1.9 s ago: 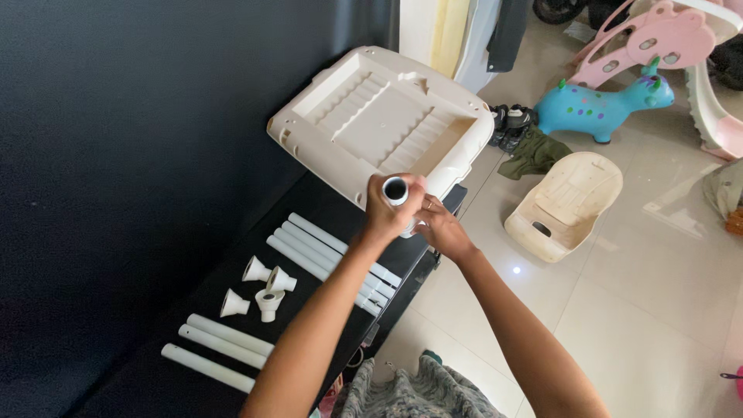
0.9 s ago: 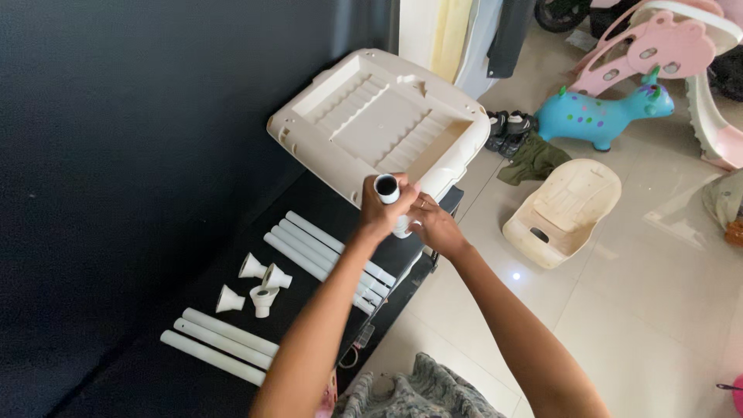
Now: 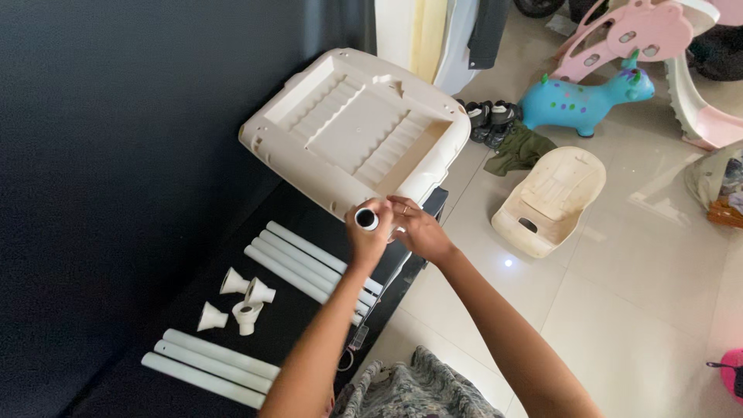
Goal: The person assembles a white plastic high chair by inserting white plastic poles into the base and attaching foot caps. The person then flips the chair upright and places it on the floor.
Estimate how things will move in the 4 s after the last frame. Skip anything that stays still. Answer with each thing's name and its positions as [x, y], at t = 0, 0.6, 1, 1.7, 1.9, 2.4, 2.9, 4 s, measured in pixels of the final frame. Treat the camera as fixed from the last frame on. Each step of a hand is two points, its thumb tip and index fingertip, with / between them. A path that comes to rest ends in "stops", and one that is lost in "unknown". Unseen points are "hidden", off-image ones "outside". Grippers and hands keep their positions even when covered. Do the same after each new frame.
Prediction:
white plastic pole: [204, 381] [204, 381] [204, 381] [204, 381] [204, 381] [210, 387] [190, 344] [235, 158]
left hand: [388, 205]/[385, 210] [391, 200]/[384, 219] [390, 235]/[385, 220] [350, 251]/[337, 221] [237, 318]/[232, 306] [234, 378]/[228, 383] [230, 336]/[231, 317] [381, 223]/[367, 198]
right hand: [394, 238]/[383, 219] [395, 237]/[386, 222] [393, 238]/[385, 219] [400, 245]/[397, 221] [375, 278]/[381, 265] [281, 387]/[271, 382] [277, 348]/[269, 358] [389, 216]/[387, 184]

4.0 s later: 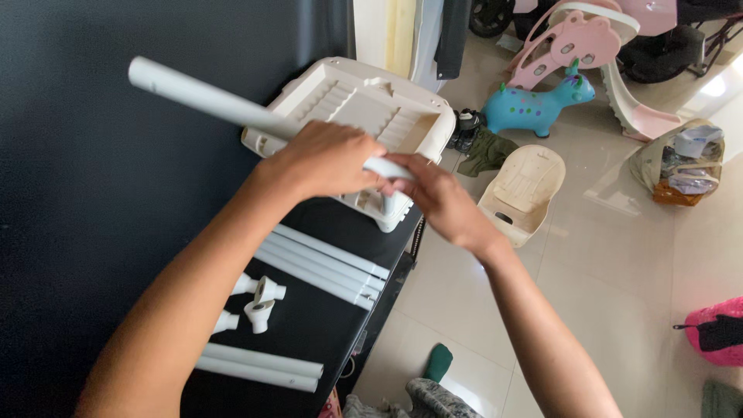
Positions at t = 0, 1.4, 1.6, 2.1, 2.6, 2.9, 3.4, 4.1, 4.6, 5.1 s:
white plastic high chair base: [354, 122] [354, 122] [354, 122] [355, 123] [358, 127] [354, 127] [355, 136] [359, 130] [355, 128] [349, 141]
white plastic pole: [267, 121] [425, 15] [438, 27] [422, 47] [411, 75] [414, 74] [403, 84] [413, 74] [413, 96] [484, 56]
left hand: [387, 194]/[370, 174] [436, 95]/[429, 94] [436, 102]/[428, 102] [426, 115]/[420, 115] [421, 126]/[415, 127] [421, 131]/[415, 129] [420, 135]/[414, 137] [421, 112]/[417, 113] [419, 130]/[413, 132] [470, 60]/[466, 62]
right hand: [394, 186]/[389, 158] [440, 134]/[431, 130] [443, 134]/[434, 129] [441, 138]/[430, 131] [441, 137]/[431, 135] [435, 134]/[425, 133] [435, 141]/[425, 140] [442, 142]/[429, 136] [440, 147]/[427, 142] [442, 151]/[423, 138]

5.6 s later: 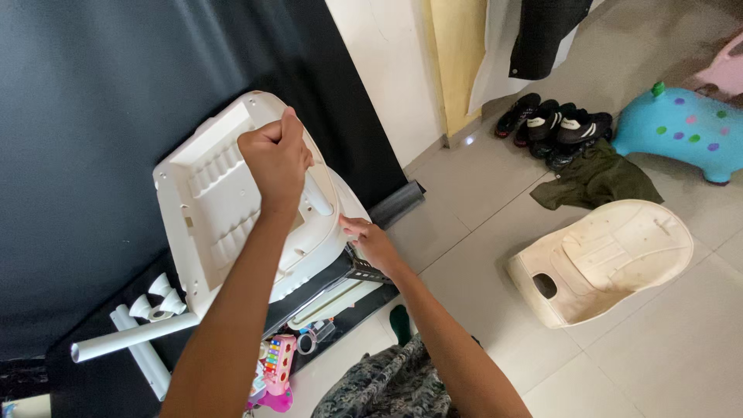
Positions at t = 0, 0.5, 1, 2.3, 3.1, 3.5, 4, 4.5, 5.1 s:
white plastic high chair base: [241, 203] [222, 222] [237, 207] [267, 200] stops
white plastic pole: [309, 186] [293, 214] [300, 192] [337, 175] stops
white plastic pole: [138, 355] [138, 355] [138, 355] [138, 355] [180, 356] [131, 346] [124, 405] outside [172, 361]
left hand: [290, 109]/[293, 159] [285, 155]/[301, 183] [313, 155]/[302, 182] [176, 374]/[197, 361] [201, 357]/[202, 359] [172, 348]/[175, 344] [178, 393]/[182, 392] [312, 409]/[300, 400] [222, 242]/[225, 261]
right hand: [358, 235]/[338, 217] [357, 248]/[328, 225] [355, 239]/[329, 217] [222, 323]/[215, 323] [205, 337]/[198, 329] [176, 366]/[184, 356] [215, 401]/[217, 386] [316, 412]/[307, 400] [211, 219]/[203, 206]

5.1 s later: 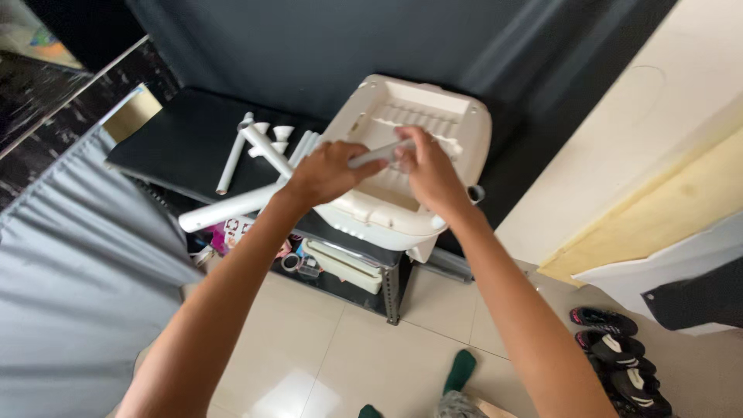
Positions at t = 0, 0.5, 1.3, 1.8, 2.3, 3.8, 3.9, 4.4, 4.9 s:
white plastic high chair base: [401, 157] [401, 157] [401, 157] [408, 152] [411, 147] [425, 154] [427, 155] [425, 158] [418, 162]
white plastic pole: [296, 183] [414, 60] [459, 25] [464, 55] [469, 62] [567, 20] [565, 19] [562, 18] [556, 24]
left hand: [385, 165]/[365, 169] [486, 98]/[462, 89] [487, 96]/[477, 89] [460, 125]/[458, 122] [471, 122]/[468, 120] [547, 40]/[544, 51] [546, 40]/[542, 51] [546, 43]/[541, 55] [537, 46]/[534, 60]
right hand: [394, 147]/[396, 132] [533, 146]/[527, 137] [495, 133]/[485, 128] [487, 140]/[474, 133] [484, 130]/[475, 133] [494, 128]/[486, 130] [495, 130]/[487, 134] [498, 135]/[489, 138] [491, 142]/[480, 140]

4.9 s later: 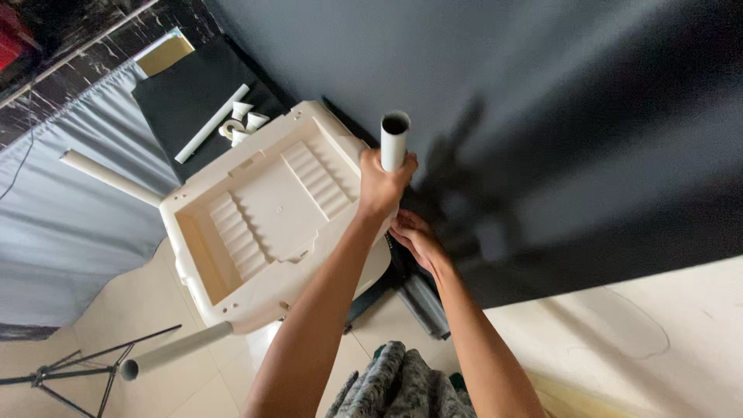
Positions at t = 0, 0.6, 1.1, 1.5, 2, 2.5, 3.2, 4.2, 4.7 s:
white plastic pole: [394, 157] [396, 166] [389, 150] [389, 150] [392, 178] [390, 169] [397, 176] [398, 183] [398, 186]
left hand: [415, 159]/[407, 174] [406, 152]/[400, 165] [407, 148]/[403, 164] [400, 240]/[358, 179] [354, 256]/[355, 198] [355, 255]/[354, 196] [355, 257]/[356, 198] [360, 265]/[358, 205] [363, 265]/[359, 203]
right hand: [395, 224]/[391, 213] [393, 224]/[388, 211] [384, 213]/[395, 187] [375, 202]/[378, 189] [370, 205]/[377, 195] [372, 201]/[376, 194] [375, 171]/[378, 181] [378, 163]/[379, 183] [369, 183]/[378, 191]

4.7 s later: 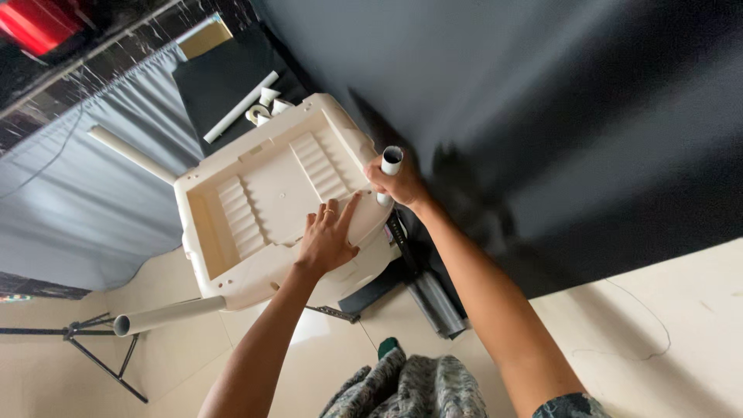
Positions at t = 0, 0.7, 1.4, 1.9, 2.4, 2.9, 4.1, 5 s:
white plastic high chair base: [282, 203] [281, 202] [282, 203] [281, 208] [287, 206] [295, 194] stops
white plastic pole: [241, 107] [241, 107] [241, 107] [241, 107] [241, 107] [241, 107] [241, 107] [260, 117]
left hand: [355, 250]/[355, 190] [357, 252]/[356, 192] [356, 254]/[358, 195] [355, 257]/[355, 197] [371, 263]/[346, 201] [321, 278]/[316, 250] [138, 164]/[140, 146] [256, 119]/[257, 109]
right hand: [366, 171]/[373, 180] [370, 162]/[379, 169] [380, 159]/[382, 176] [368, 174]/[371, 181] [411, 219]/[414, 203] [365, 246]/[387, 233] [214, 149]/[230, 136] [232, 106]/[250, 105]

